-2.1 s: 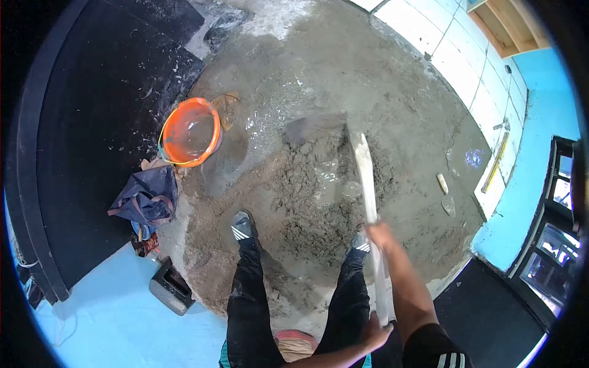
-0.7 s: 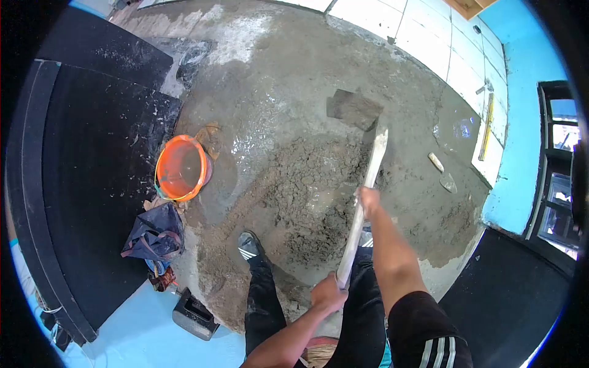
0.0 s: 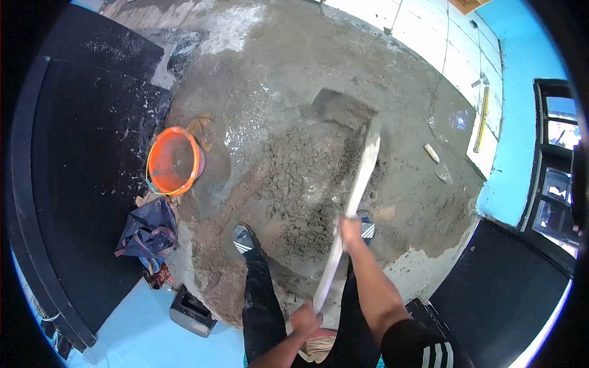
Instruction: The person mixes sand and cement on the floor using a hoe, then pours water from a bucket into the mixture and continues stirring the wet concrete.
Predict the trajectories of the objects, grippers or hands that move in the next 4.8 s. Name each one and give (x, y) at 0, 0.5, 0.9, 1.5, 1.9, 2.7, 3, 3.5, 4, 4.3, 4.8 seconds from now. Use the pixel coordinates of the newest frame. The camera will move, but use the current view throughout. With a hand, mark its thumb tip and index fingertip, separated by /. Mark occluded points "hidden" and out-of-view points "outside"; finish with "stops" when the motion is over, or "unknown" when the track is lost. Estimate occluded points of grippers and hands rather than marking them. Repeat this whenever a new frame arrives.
hoe with wooden handle: (358, 189) (349, 227) (346, 199) (345, 218) (359, 189) (350, 207) (355, 231) (381, 148) (354, 184) (346, 221) (335, 138)
left hand: (322, 316)/(312, 308) (320, 342)/(312, 334) (324, 320)/(315, 313) (320, 333)/(311, 326) (320, 321)/(311, 314) (323, 317)/(315, 307) (326, 350)/(316, 337) (354, 301)/(337, 267) (341, 315)/(324, 283) (319, 356)/(309, 337) (350, 269)/(322, 234)
right hand: (340, 219)/(338, 221) (334, 256)/(332, 257) (333, 227)/(332, 232) (331, 246)/(332, 247) (337, 224)/(335, 230) (338, 226)/(338, 229) (338, 259)/(344, 256) (368, 165)/(392, 145) (351, 176)/(376, 149) (338, 234)/(364, 205) (331, 112)/(348, 89)

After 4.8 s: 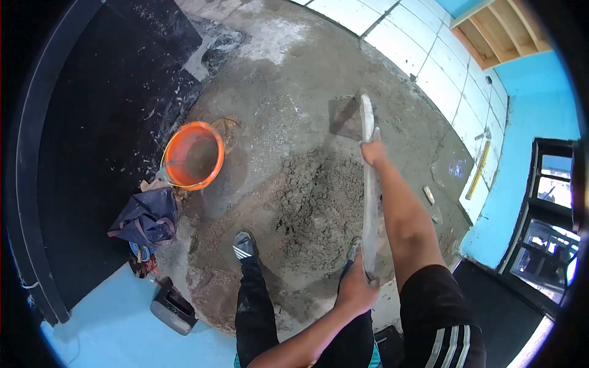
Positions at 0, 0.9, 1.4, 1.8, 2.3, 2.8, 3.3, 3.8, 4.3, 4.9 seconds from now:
hoe with wooden handle: (370, 173) (339, 244) (421, 277) (432, 271) (398, 270) (314, 254) (379, 285) (345, 286) (349, 311) (348, 274)
left hand: (372, 281)/(352, 250) (298, 346)/(294, 342) (347, 344)/(342, 338) (402, 294)/(402, 289) (359, 288)/(361, 279) (229, 256)/(232, 247) (308, 296)/(312, 288) (278, 320)/(279, 307) (290, 327)/(296, 316) (310, 239)/(317, 233)
right hand: (364, 148)/(380, 131) (333, 255)/(345, 248) (415, 277)/(414, 275) (422, 264)/(418, 265) (389, 265)/(385, 264) (312, 246)/(309, 249) (366, 275)/(361, 277) (335, 274)/(331, 277) (343, 301)/(336, 303) (334, 259)/(328, 257)

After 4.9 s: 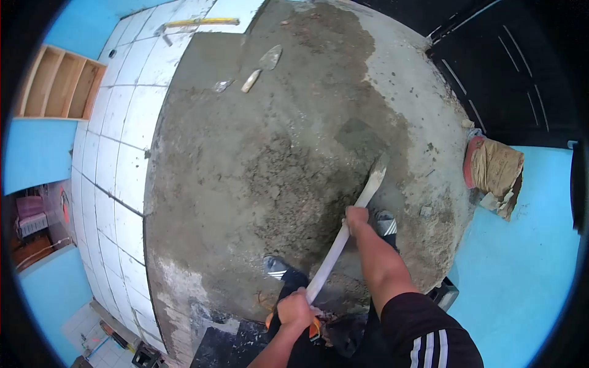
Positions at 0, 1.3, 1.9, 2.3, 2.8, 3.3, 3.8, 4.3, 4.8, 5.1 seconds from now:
hoe with wooden handle: (360, 205) (372, 229) (295, 272) (391, 245) (312, 249) (300, 236) (315, 206) (304, 235) (306, 214) (320, 251)
left hand: (310, 305)/(305, 298) (321, 314)/(315, 304) (183, 328)/(184, 312) (310, 309)/(308, 298) (211, 288)/(214, 278) (223, 326)/(220, 311) (274, 308)/(267, 297) (265, 339)/(257, 328) (344, 306)/(334, 301) (346, 361)/(337, 356)
right hand: (349, 209)/(349, 212) (364, 224)/(367, 226) (265, 276)/(275, 278) (380, 240)/(377, 240) (299, 243)/(301, 246) (287, 237)/(299, 235) (304, 211)/(312, 210) (284, 249)/(298, 242) (303, 217)/(311, 209) (314, 277)/(325, 265)

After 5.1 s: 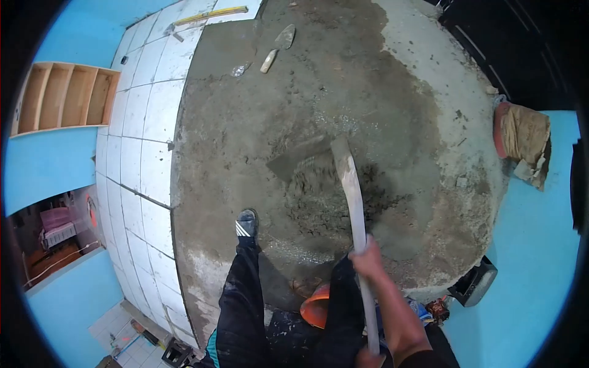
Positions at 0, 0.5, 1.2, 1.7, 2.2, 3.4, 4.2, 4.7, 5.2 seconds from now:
hoe with wooden handle: (357, 224) (350, 167) (319, 220) (352, 149) (307, 202) (416, 217) (333, 224) (353, 239) (274, 249)
left hand: (386, 349)/(376, 344) (327, 337)/(327, 321) (274, 341)/(274, 338) (308, 271)/(304, 245) (254, 337)/(271, 314) (326, 308)/(329, 282) (246, 311)/(256, 261) outside/(301, 327) (168, 280)/(172, 273)
right hand: (352, 252)/(363, 238) (335, 165)/(345, 157) (305, 224)/(319, 220) (365, 119)/(371, 121) (327, 172)/(326, 176) (432, 202)/(430, 205) (351, 206)/(353, 208) (364, 209)/(364, 211) (263, 247)/(262, 244)

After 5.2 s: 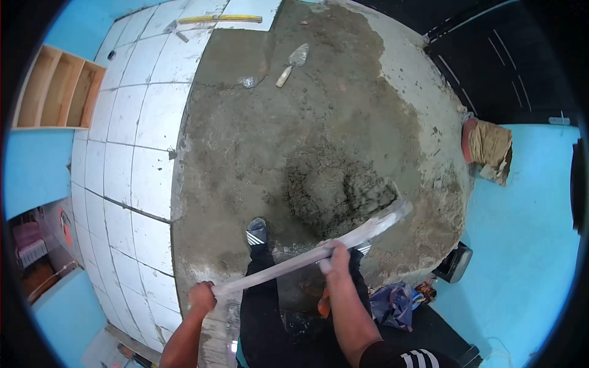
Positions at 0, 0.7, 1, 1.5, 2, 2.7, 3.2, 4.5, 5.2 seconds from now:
hoe with wooden handle: (336, 246) (408, 189) (402, 188) (375, 211) (376, 241) (372, 194) (355, 173) (347, 240) (359, 224)
left hand: (213, 299)/(215, 291) (378, 266)/(370, 251) (398, 271)/(387, 252) (414, 272)/(393, 257) (295, 358)/(298, 331) (285, 293)/(282, 282) (379, 274)/(355, 259) (241, 305)/(241, 298) (317, 322)/(310, 310)
right hand: (331, 244)/(329, 243) (410, 172)/(407, 172) (397, 171)/(395, 171) (359, 191)/(357, 191) (383, 219)/(381, 219) (375, 184)/(374, 183) (349, 147)/(354, 141) (357, 228)/(355, 226) (367, 195)/(363, 199)

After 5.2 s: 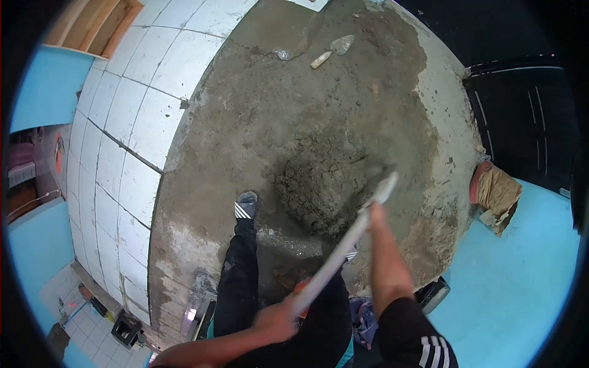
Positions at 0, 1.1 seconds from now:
left hand: (289, 319)/(285, 303) (302, 340)/(291, 322)
right hand: (372, 201)/(367, 203) (355, 207)/(350, 208)

